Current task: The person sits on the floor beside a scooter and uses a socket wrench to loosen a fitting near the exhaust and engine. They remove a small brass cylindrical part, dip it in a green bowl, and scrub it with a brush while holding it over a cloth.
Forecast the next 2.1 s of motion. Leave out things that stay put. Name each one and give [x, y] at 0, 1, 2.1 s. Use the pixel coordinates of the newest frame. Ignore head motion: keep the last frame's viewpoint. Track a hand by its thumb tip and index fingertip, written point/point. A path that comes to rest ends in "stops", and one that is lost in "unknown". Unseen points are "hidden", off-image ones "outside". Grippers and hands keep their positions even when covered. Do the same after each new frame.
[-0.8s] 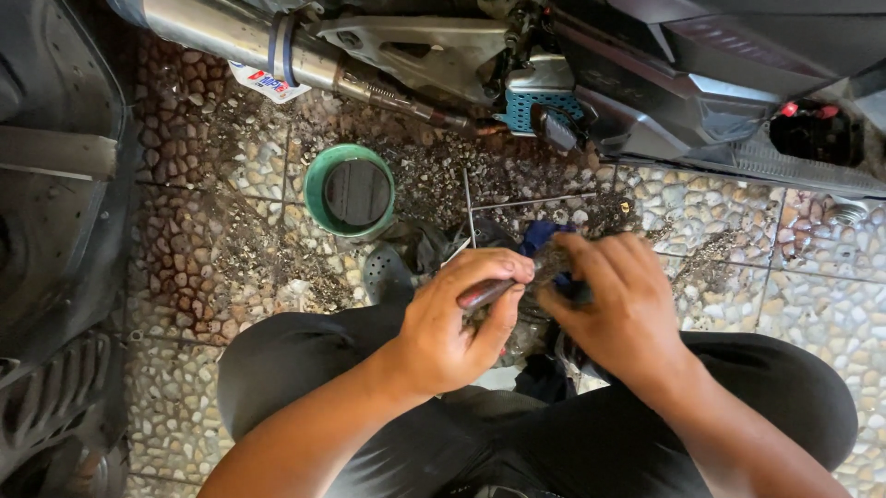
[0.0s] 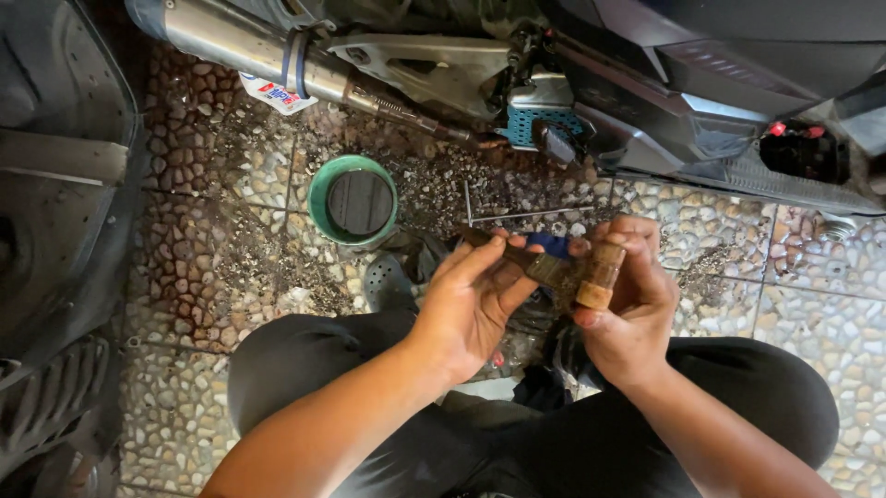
small brass cylindrical part: [599, 275] [611, 191] [552, 239]
dark-handled brush: [526, 260] [452, 214] hidden
left hand: [492, 241]/[504, 241] [464, 217]/[452, 198] [544, 267]/[546, 220]
right hand: [579, 325]/[601, 247] [616, 209]/[614, 172] [566, 261]/[550, 222]

